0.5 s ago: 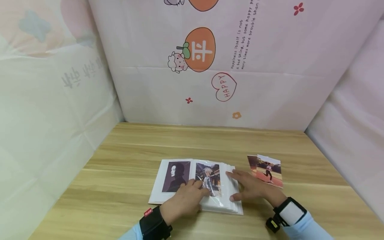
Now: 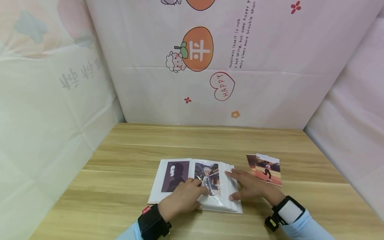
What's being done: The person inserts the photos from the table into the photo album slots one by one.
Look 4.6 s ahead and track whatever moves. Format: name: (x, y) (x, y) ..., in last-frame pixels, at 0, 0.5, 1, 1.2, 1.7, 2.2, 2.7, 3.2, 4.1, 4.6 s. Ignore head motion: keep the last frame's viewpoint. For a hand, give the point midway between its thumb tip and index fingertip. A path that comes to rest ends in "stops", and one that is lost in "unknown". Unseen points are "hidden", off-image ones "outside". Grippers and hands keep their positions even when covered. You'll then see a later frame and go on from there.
white photo album: (194, 185) (194, 185) (194, 185) (194, 185) (192, 184) (192, 181) (188, 181) (190, 179) (197, 187) (196, 186)
photo of white-haired character: (207, 177) (207, 177) (207, 177) (207, 177) (206, 174) (200, 160) hidden hidden hidden hidden
left hand: (209, 202) (208, 201) (212, 197) (219, 196) (224, 195) (203, 175) (181, 171) (164, 172) (170, 198) (169, 196)

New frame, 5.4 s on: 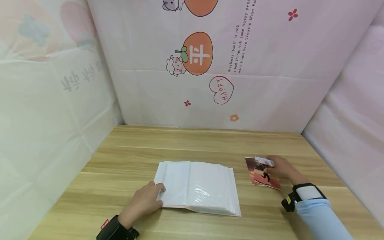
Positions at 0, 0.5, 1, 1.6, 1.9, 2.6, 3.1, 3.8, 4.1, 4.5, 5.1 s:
photo of runner in black pants: (266, 173) (266, 172) (267, 172) (267, 172) (264, 167) (248, 159) (221, 155) (203, 148) (198, 146) (192, 144) (193, 145)
left hand: (167, 198) (168, 199) (168, 199) (168, 202) (167, 202) (168, 201) (174, 195) (176, 197) stops
right hand: (269, 165) (272, 167) (274, 161) (274, 159) (275, 153) (258, 146) (232, 141) (217, 139) (213, 139) (208, 138) (209, 138)

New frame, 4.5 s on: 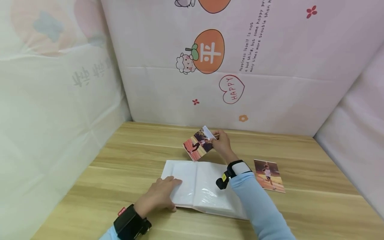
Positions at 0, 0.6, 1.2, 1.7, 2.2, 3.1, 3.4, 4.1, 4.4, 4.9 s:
photo of runner in black pants: (200, 143) (201, 144) (200, 144) (198, 145) (191, 147) (189, 149) (189, 150) (187, 155) (186, 159) (185, 164)
right hand: (216, 138) (217, 138) (216, 137) (212, 139) (207, 140) (204, 140) (204, 141) (201, 145) (199, 150) (196, 153)

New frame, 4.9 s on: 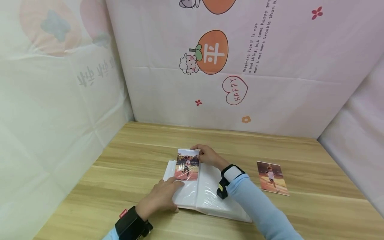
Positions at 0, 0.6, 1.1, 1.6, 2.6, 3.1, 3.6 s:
photo of runner in black pants: (188, 165) (186, 170) (185, 177) (185, 181) stops
right hand: (198, 154) (196, 158) (195, 164) (196, 166) (216, 169) (235, 185) (236, 188)

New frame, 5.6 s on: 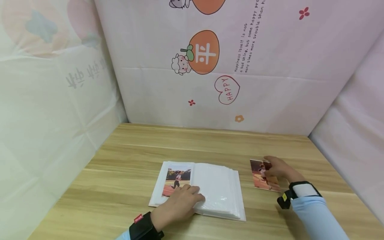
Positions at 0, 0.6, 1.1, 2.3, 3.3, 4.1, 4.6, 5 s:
photo of child running in shorts: (265, 175) (262, 175) (262, 173) (241, 152) (223, 147) (221, 148) (220, 151) (217, 147)
right hand: (267, 167) (265, 168) (269, 161) (254, 143) (238, 142) (237, 143) (235, 142) (233, 141)

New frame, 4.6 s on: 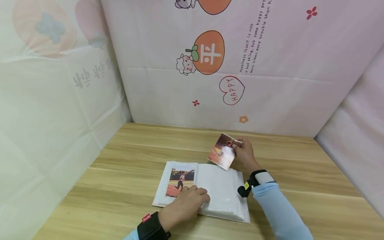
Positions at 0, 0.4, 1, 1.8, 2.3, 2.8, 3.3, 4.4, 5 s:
photo of child running in shorts: (224, 151) (221, 147) (219, 148) (215, 147) (215, 147) (219, 152) (219, 153) (217, 161) (216, 168)
right hand: (239, 143) (237, 142) (235, 143) (232, 142) (232, 143) (233, 142) (231, 141) (227, 148) (226, 155)

